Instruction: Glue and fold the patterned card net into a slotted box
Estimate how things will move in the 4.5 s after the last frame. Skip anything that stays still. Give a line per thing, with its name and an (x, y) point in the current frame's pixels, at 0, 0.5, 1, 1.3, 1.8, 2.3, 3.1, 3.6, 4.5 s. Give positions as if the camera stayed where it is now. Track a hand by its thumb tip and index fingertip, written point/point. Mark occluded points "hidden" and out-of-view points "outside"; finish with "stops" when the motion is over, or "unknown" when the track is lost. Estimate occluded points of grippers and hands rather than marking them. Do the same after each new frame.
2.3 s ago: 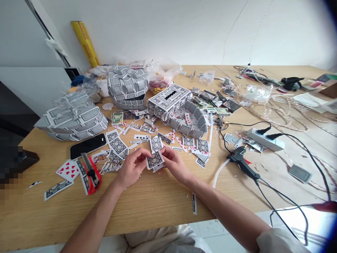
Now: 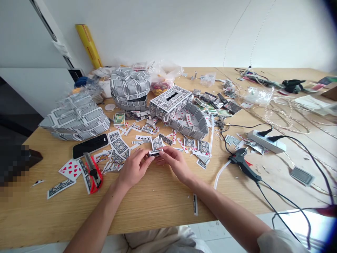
small folded patterned playing card piece: (154, 153) (155, 155) (153, 160) (153, 160) stops
left hand: (152, 157)/(153, 155) (154, 159)/(155, 155) (152, 157)/(151, 156) (150, 157)/(151, 157) (152, 155)/(153, 157) (152, 155)/(153, 157) (151, 156)/(151, 159) (152, 156)/(151, 160) (152, 156)/(148, 163)
right hand: (160, 152)/(158, 152) (156, 156)/(154, 154) (152, 170)/(150, 151) (152, 168)/(149, 150) (151, 167)/(150, 149) (151, 168)/(149, 150) (151, 169)/(148, 153) (151, 168)/(148, 152) (150, 171)/(147, 152)

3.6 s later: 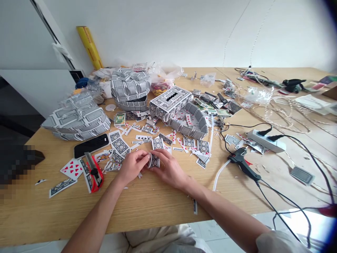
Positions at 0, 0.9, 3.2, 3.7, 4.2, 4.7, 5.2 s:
right hand: (151, 168)/(148, 152) (150, 170)/(147, 152) (150, 168)/(149, 148) (150, 167)/(151, 149) (151, 167)/(151, 150) (152, 166)/(152, 151) (157, 156)/(155, 153)

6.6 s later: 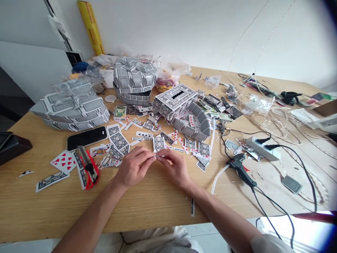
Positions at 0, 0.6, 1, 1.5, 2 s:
small folded patterned playing card piece: (156, 157) (151, 163) (152, 159) (154, 155) (157, 159)
left hand: (152, 158)/(156, 157) (152, 153)/(150, 159) (148, 149)/(146, 160) (150, 148)/(148, 159) (154, 152)/(149, 163)
right hand: (158, 157)/(156, 157) (154, 162)/(153, 164) (156, 159)/(156, 163) (159, 155)/(159, 160) (161, 153)/(162, 160)

